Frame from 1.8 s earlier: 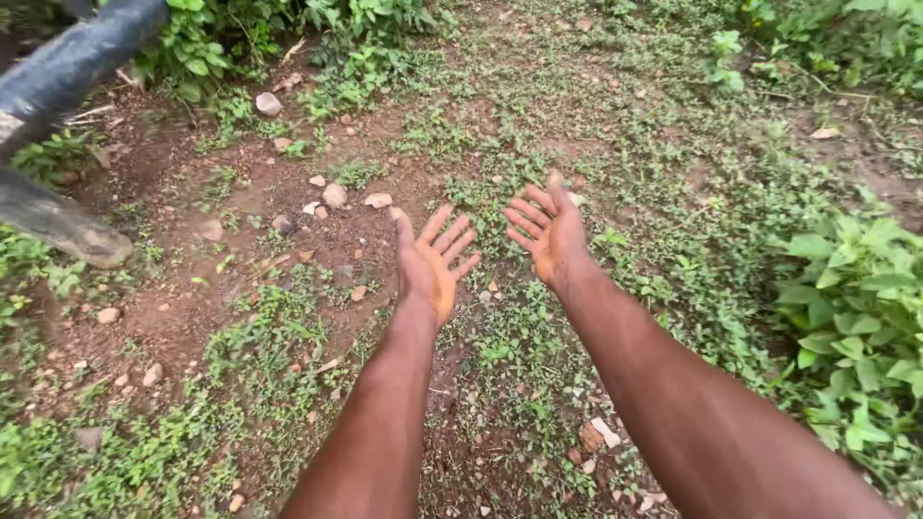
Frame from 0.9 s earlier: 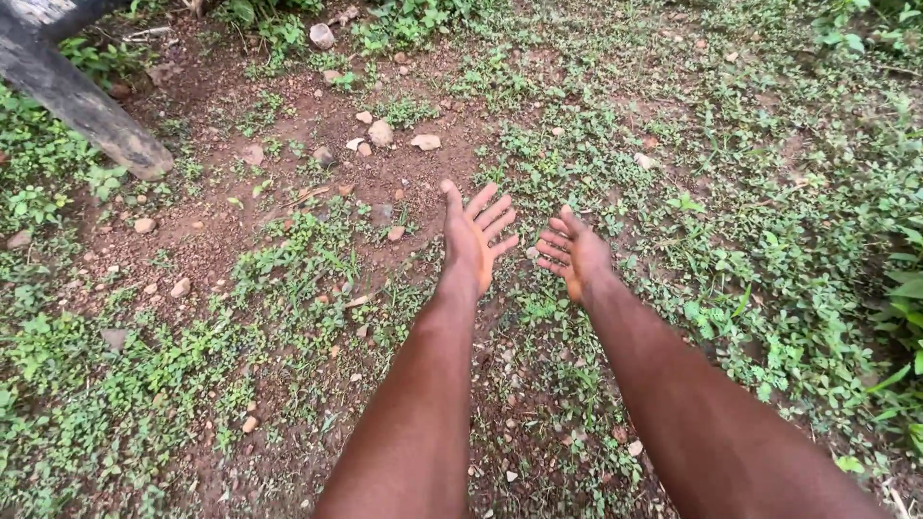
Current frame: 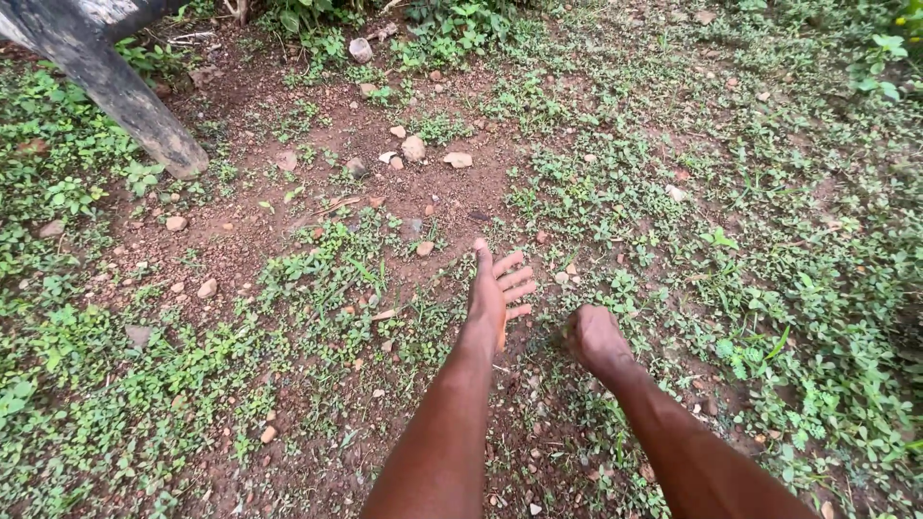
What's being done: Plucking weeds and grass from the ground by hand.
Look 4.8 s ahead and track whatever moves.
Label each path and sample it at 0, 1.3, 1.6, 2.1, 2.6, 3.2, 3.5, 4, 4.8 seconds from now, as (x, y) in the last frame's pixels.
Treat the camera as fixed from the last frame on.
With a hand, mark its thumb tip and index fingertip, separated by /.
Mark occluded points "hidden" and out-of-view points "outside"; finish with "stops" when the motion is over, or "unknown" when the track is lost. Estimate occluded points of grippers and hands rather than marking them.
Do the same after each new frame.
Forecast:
bunch of small green weeds: (565, 334) (574, 338) (574, 346) (539, 296) (542, 291) (505, 276) (514, 266) (517, 273) (528, 301)
left hand: (478, 245)/(518, 254) (504, 243)/(541, 258) (501, 246)/(540, 262) (519, 265)/(534, 285) (531, 263)/(545, 280) (496, 247)/(505, 252) (500, 262)/(518, 257) (505, 257)/(532, 270) (528, 288)/(525, 292)
right hand: (574, 333)/(571, 341) (589, 346)/(581, 335) (585, 339)/(579, 348) (542, 306)/(532, 305) (552, 241)/(545, 243) (526, 304)/(521, 308) (514, 276)/(515, 293) (526, 281)/(528, 264) (586, 312)/(576, 328)

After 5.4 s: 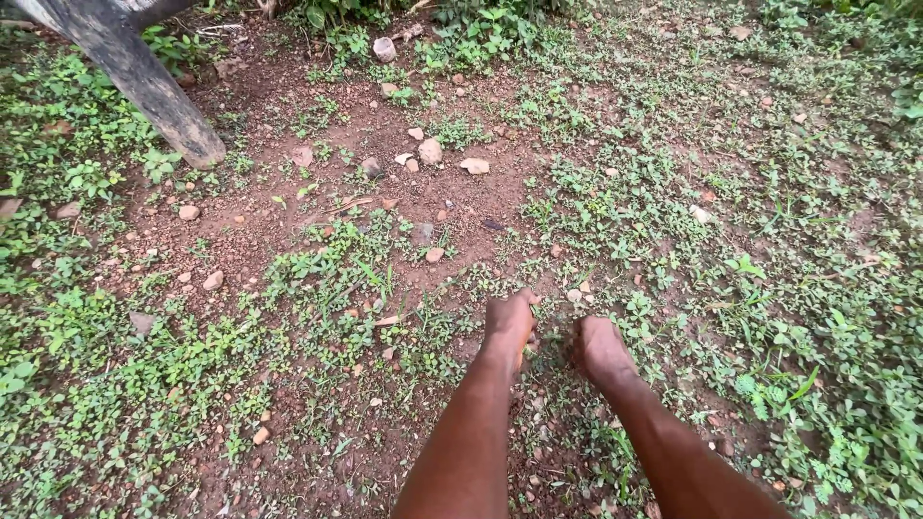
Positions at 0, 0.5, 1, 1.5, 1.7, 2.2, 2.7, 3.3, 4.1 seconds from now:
right hand: (587, 336)/(581, 346) (566, 326)/(554, 330) (593, 310)/(585, 305) (596, 326)/(583, 330) (584, 323)/(571, 321) (576, 339)/(572, 344) (580, 342)/(572, 351) (595, 327)/(589, 328) (584, 347)/(578, 352)

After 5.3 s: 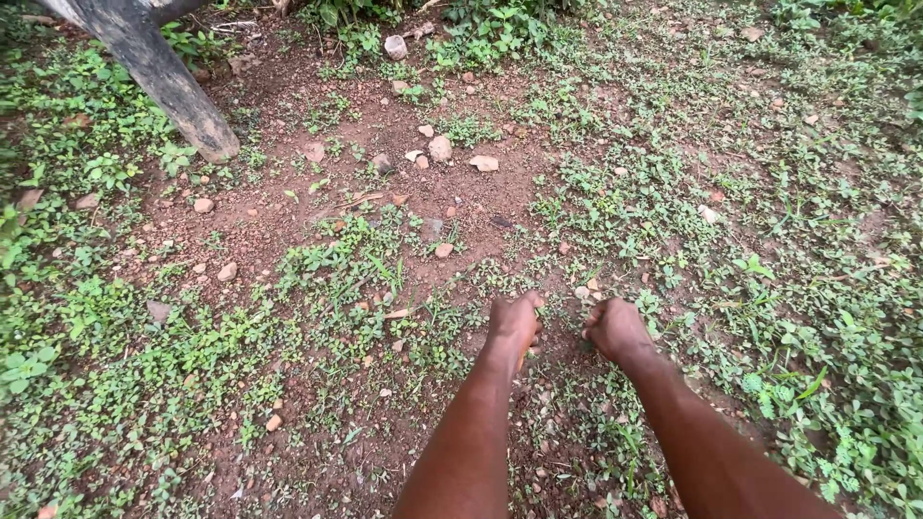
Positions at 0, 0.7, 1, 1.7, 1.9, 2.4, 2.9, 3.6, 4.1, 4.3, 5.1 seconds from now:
bunch of small green weeds: (535, 319) (544, 305) (551, 309) (550, 313) (547, 312) (548, 307) (554, 311) (541, 314) (532, 311) (530, 312) (525, 307)
left hand: (536, 305)/(513, 305) (541, 290)/(556, 300) (548, 294)/(560, 309) (550, 297)/(562, 309) (546, 296)/(560, 308) (545, 293)/(559, 306) (550, 294)/(565, 309) (540, 295)/(552, 311) (531, 296)/(542, 310) (526, 297)/(541, 305) (520, 289)/(534, 297)
right hand: (595, 326)/(591, 329) (611, 345)/(620, 353) (621, 323)/(624, 344) (637, 362)/(651, 369) (649, 339)/(644, 346) (639, 340)/(634, 346) (636, 337)/(630, 341) (599, 346)/(594, 337) (582, 319)/(578, 315) (590, 345)/(581, 345) (563, 343)/(556, 340)

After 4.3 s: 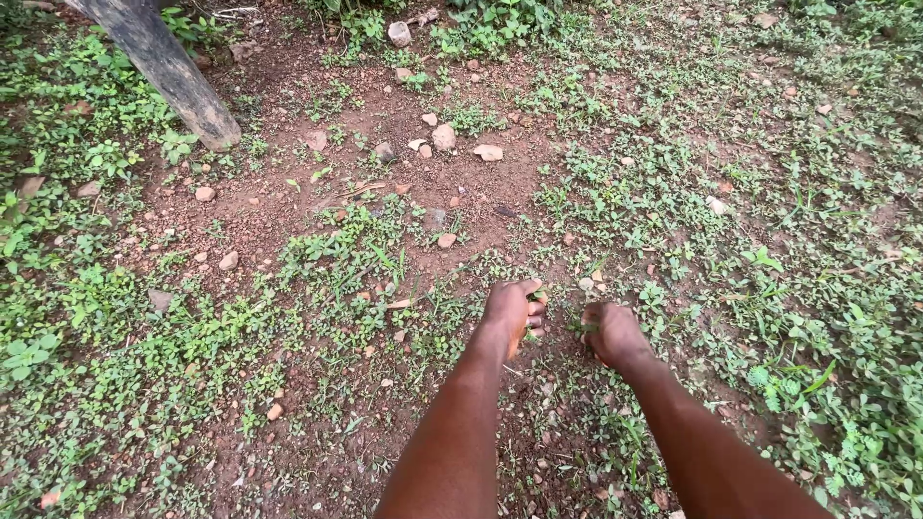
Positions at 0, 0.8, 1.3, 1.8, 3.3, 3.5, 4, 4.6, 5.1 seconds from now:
bunch of small green weeds: (535, 300) (530, 295) (505, 293) (494, 288) (589, 321) (579, 332) (569, 313) (569, 320) (562, 330)
left hand: (531, 284)/(546, 293) (525, 277)/(539, 285) (503, 274)/(515, 289) (490, 271)/(501, 286) (548, 284)/(587, 287) (544, 287)/(599, 305) (555, 290)/(578, 287) (562, 314)/(583, 321) (560, 321)/(572, 324)
right hand: (595, 333)/(585, 333) (567, 331)/(560, 328) (540, 320)/(539, 309) (540, 292)/(543, 284) (631, 283)/(613, 302) (578, 305)/(573, 333) (583, 318)/(570, 318) (598, 303)/(607, 310) (612, 441)/(615, 425)

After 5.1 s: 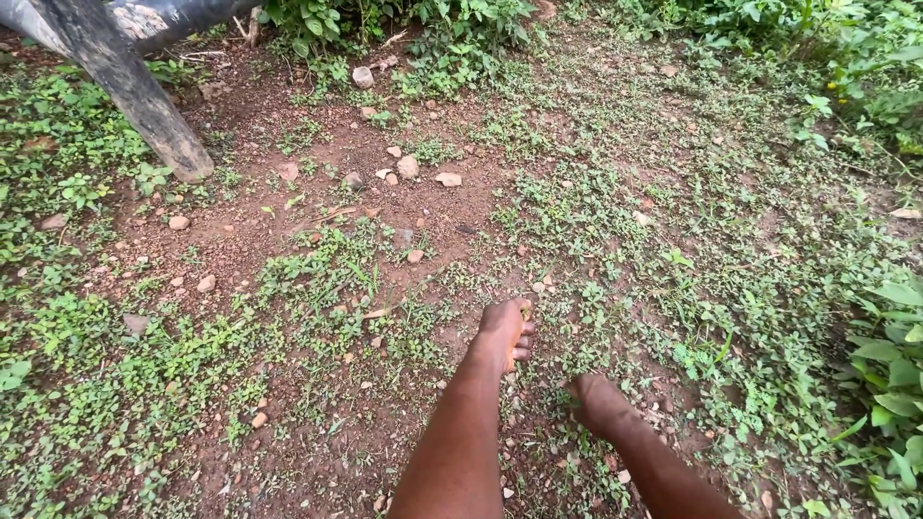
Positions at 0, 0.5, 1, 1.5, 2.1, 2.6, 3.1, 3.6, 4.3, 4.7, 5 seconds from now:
bunch of small green weeds: (524, 316) (513, 310) (519, 311) (520, 312) (515, 312) (514, 314) (513, 312) (511, 311) (511, 312) (509, 312) (503, 311)
left hand: (521, 307)/(531, 311) (509, 298)/(519, 306) (517, 300)/(526, 306) (519, 301)/(527, 312) (512, 299)/(521, 311) (513, 302)/(519, 317) (509, 300)/(519, 314) (509, 300)/(515, 311) (509, 299)/(515, 312) (508, 300)/(515, 310) (503, 300)/(508, 314)
right hand: (572, 414)/(574, 401) (604, 381)/(594, 386) (594, 370)/(591, 385) (552, 391)/(550, 394) (570, 363)/(563, 365) (563, 370)/(565, 389) (551, 394)/(548, 403) (523, 368)/(520, 371) (527, 346)/(522, 349) (537, 391)/(536, 402) (547, 340)/(543, 345)

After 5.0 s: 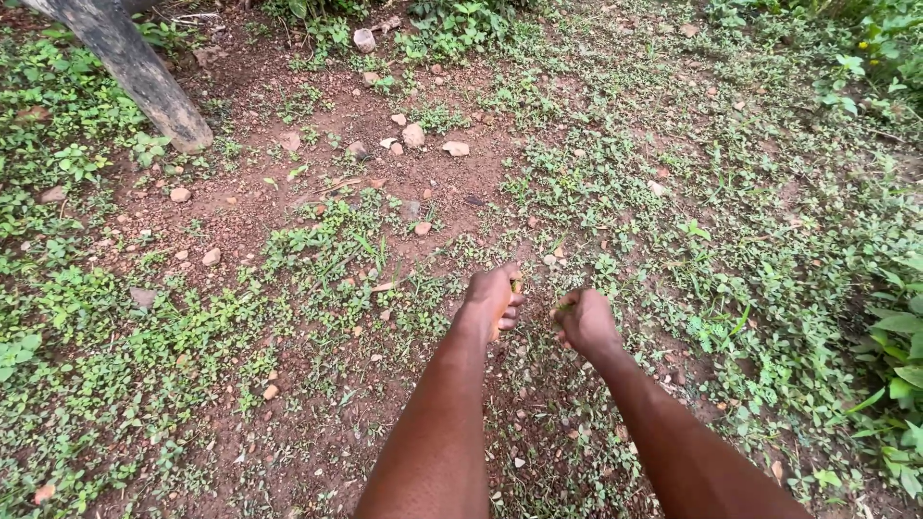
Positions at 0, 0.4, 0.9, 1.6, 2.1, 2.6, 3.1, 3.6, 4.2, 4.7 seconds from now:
bunch of small green weeds: (515, 287) (509, 286) (511, 286) (506, 281) (505, 269) (506, 273) (499, 279) (519, 276) (552, 290) (545, 285)
left hand: (514, 275)/(519, 290) (510, 274)/(513, 285) (512, 274)/(516, 287) (503, 267)/(509, 277) (488, 252)/(520, 259) (480, 236)/(527, 250) (479, 243)/(496, 254) (508, 246)/(521, 264) (535, 263)/(553, 285) (532, 259)/(552, 286)
right hand: (559, 315)/(555, 320) (569, 329)/(564, 345) (567, 321)/(563, 326) (548, 289)/(541, 286) (506, 261)/(496, 255) (512, 246)/(502, 250) (499, 261)/(493, 264) (567, 270)/(566, 267) (587, 346)/(592, 318) (606, 323)/(599, 338)

